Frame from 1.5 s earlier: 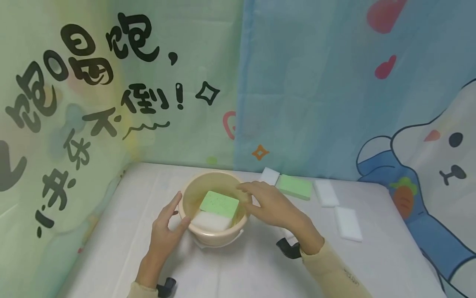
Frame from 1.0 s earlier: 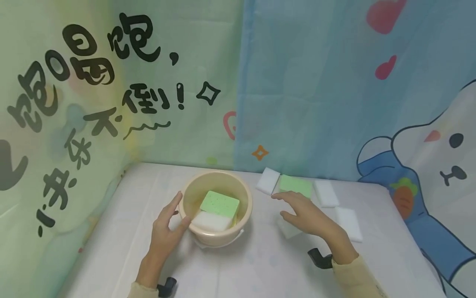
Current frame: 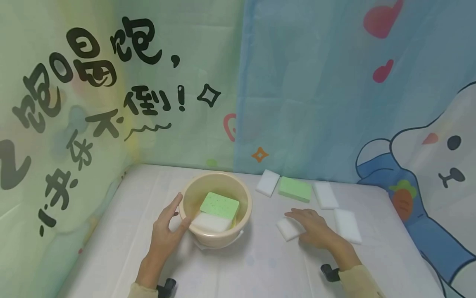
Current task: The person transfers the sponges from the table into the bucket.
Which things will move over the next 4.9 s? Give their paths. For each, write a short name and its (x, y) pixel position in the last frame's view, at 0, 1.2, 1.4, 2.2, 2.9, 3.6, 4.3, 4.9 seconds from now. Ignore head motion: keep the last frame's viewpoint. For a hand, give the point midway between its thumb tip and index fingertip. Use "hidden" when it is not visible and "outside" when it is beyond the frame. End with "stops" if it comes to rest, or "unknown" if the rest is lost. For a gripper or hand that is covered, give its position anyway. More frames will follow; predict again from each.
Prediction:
white sponge: (291, 228) (289, 223) (287, 221) (279, 204) (240, 188) (216, 194) (219, 201) (220, 201)
right hand: (305, 220) (302, 218) (303, 216) (295, 201) (259, 188) (235, 191) (241, 192) (268, 188)

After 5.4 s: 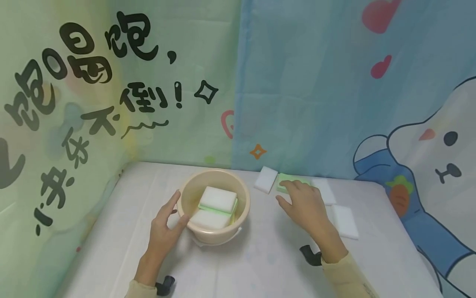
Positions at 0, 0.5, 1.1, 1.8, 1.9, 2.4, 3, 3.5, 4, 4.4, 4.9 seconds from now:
white sponge: (345, 222) (345, 222) (345, 222) (343, 221) (343, 221) (341, 219) (329, 212) (311, 202) (289, 194) (264, 187) (219, 193)
right hand: (293, 188) (317, 194) (347, 203) (352, 213) (352, 213) (352, 212) (340, 207) (323, 200) (303, 192) (280, 184) (237, 189)

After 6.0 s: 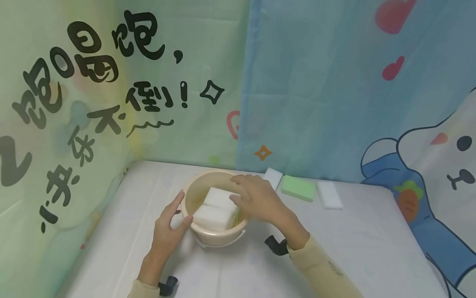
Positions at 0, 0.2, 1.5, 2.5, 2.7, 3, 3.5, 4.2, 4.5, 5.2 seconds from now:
green sponge: (298, 188) (298, 188) (295, 186) (295, 188) (294, 188) (291, 188) (282, 182) (267, 181) (258, 180) (244, 181)
right hand: (247, 186) (263, 177) (307, 181) (309, 185) (308, 185) (307, 185) (299, 180) (284, 179) (276, 179) (264, 180)

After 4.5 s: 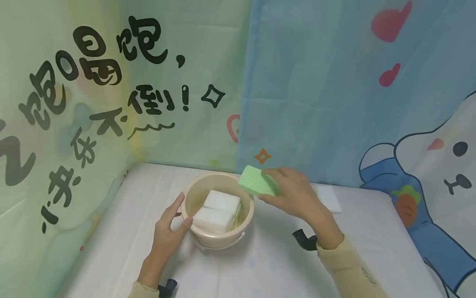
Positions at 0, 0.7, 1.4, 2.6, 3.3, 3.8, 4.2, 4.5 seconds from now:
green sponge: (257, 182) (245, 183) (231, 184) (219, 199) stops
right hand: (275, 182) (264, 183) (250, 183) (239, 189) (266, 182) (286, 181) (297, 182) (310, 182)

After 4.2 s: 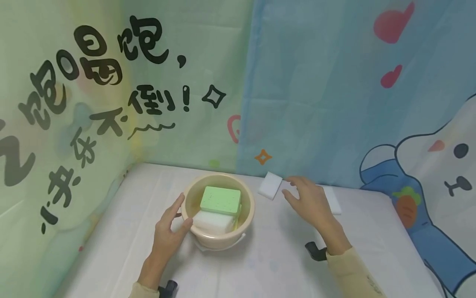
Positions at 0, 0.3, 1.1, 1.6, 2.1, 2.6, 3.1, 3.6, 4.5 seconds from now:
white sponge: (332, 199) (332, 199) (332, 199) (328, 199) (327, 200) (326, 200) (317, 195) (302, 193) (252, 197)
right hand: (298, 183) (311, 183) (335, 191) (341, 197) (341, 201) (341, 201) (333, 196) (321, 195) (277, 199)

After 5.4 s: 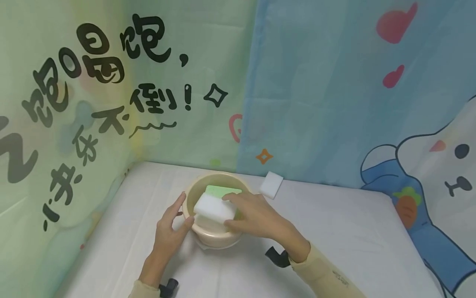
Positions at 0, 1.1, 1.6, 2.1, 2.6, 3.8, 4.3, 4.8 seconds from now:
white sponge: (271, 185) (271, 185) (271, 185) (272, 183) (271, 183) (272, 186) (275, 185) (259, 183)
right hand: (241, 206) (254, 190) (282, 174) (286, 178) (284, 180) (290, 185) (294, 185) (279, 184)

